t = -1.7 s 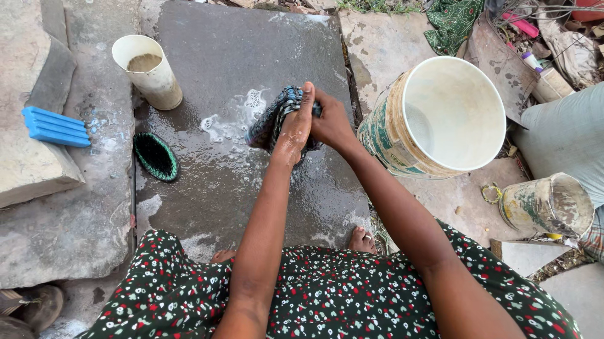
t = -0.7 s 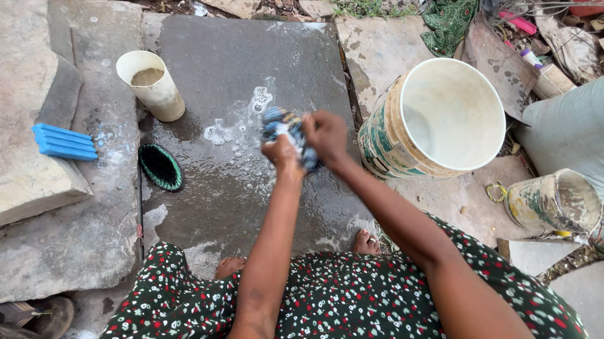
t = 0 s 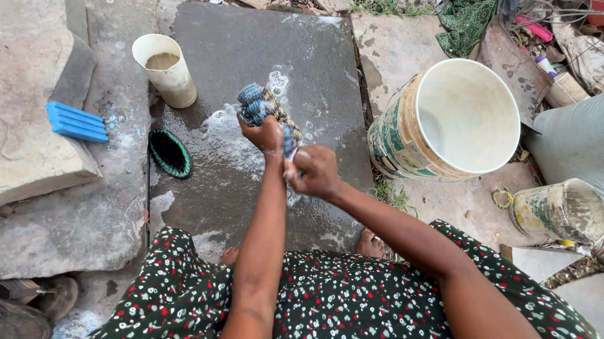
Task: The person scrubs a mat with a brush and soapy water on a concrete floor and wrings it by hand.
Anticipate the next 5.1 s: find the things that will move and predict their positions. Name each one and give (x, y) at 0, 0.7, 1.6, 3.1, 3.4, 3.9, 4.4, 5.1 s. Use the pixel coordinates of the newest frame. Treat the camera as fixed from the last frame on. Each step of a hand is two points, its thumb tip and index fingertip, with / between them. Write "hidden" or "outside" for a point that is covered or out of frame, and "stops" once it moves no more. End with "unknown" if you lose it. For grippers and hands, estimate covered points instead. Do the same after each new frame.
multicolored woven mat: (275, 121) (311, 132) (306, 143) (323, 117) (295, 134) (290, 142) (294, 140) (318, 121)
left hand: (268, 120)/(254, 104) (319, 114)/(283, 81) (295, 104)/(303, 111) (289, 104)/(312, 136) (290, 98)/(317, 109) (283, 106)/(296, 109) (288, 107)/(303, 115) (296, 99)/(347, 98)
right hand: (297, 159)/(302, 162) (340, 74)/(337, 85) (326, 78)/(321, 111) (380, 34)/(367, 61) (293, 137)/(310, 158) (315, 150)/(313, 168) (321, 113)/(329, 141) (332, 127)/(323, 89)

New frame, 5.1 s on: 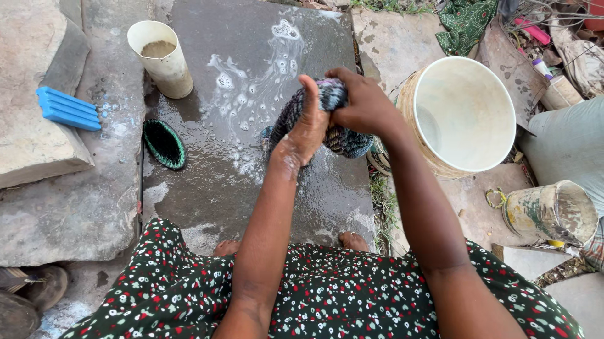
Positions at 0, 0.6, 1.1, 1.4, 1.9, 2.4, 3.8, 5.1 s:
multicolored woven mat: (323, 111) (283, 122) (304, 121) (289, 146) (278, 140) (299, 131) (310, 130) (332, 111)
left hand: (302, 86)/(352, 89) (237, 84)/(274, 95) (304, 103)/(309, 103) (282, 112)/(284, 115) (259, 116)/(261, 117) (292, 111)/(295, 113) (300, 116)/(296, 112) (325, 118)/(312, 67)
right hand: (336, 118)/(328, 79) (329, 151)/(298, 140) (324, 94)/(333, 102) (285, 169)/(291, 166) (292, 154)/(299, 154) (320, 113)/(317, 113) (312, 93)/(319, 106) (343, 89)/(338, 93)

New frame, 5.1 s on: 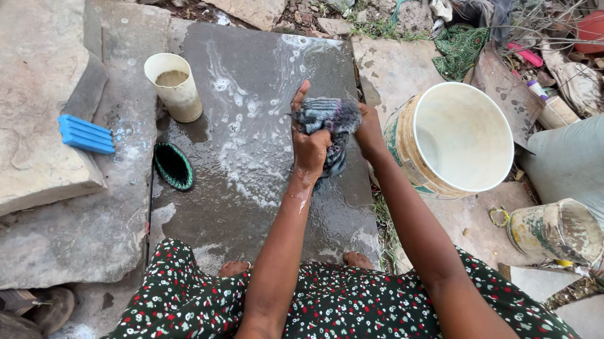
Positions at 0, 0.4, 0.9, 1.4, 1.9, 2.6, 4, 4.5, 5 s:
multicolored woven mat: (328, 127) (314, 158) (305, 157) (311, 143) (328, 125) (317, 139) (381, 66) (391, 80) (332, 93)
left hand: (322, 134)/(308, 87) (303, 106)/(307, 121) (297, 108)/(300, 124) (281, 93)/(291, 108) (327, 128)/(317, 119) (326, 116)/(321, 103) (339, 135)/(318, 122) (310, 178)/(306, 165) (294, 175)/(276, 172)
right hand: (338, 106)/(334, 111) (315, 118)/(323, 130) (310, 128)/(317, 146) (315, 111)/(313, 108) (354, 83)/(356, 77) (329, 121)/(317, 87) (473, 6)/(478, 17) unknown

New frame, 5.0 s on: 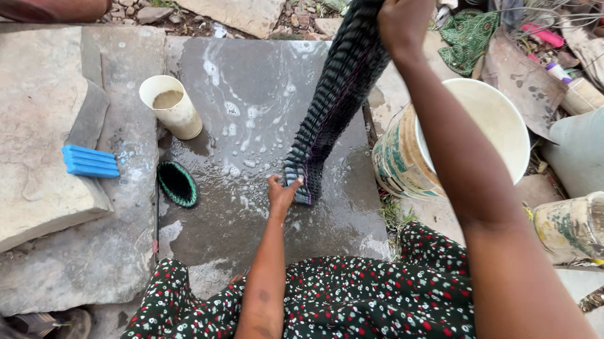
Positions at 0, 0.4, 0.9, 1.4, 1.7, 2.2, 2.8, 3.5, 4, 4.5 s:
multicolored woven mat: (338, 94) (315, 105) (310, 119) (307, 144) (307, 152) (306, 161) (303, 166) (308, 175) stops
left hand: (301, 179)/(283, 176) (300, 186)/(285, 172) (302, 196)/(305, 181) (302, 194)/(281, 177) (312, 212)/(303, 187) (314, 220)/(306, 196) (317, 214)/(309, 192) (316, 218)/(311, 194) (318, 221)/(311, 199) (322, 219)/(312, 195)
right hand: (382, 1)/(386, 1) (359, 28)/(359, 10) (330, 65)/(315, 43) (305, 182)/(285, 165) (325, 154)/(308, 139) (300, 127)/(311, 110) (294, 139)/(303, 136) (307, 184)/(320, 180) (301, 186)/(312, 179) (309, 178)/(317, 169)

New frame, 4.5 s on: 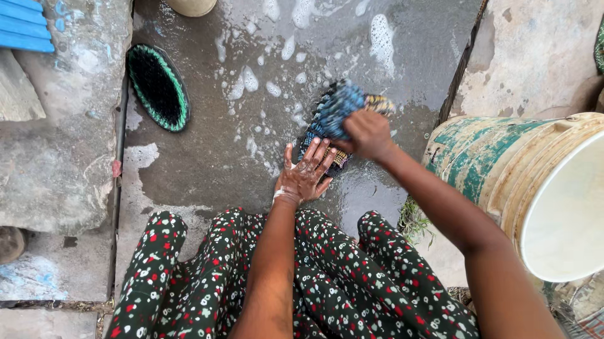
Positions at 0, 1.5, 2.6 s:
multicolored woven mat: (338, 118) (326, 77) (317, 85)
left hand: (329, 179)/(333, 150) (324, 155)/(328, 117) (323, 153)/(327, 117)
right hand: (339, 125)/(356, 120) (354, 26)/(375, 2) (329, 46)/(347, 47)

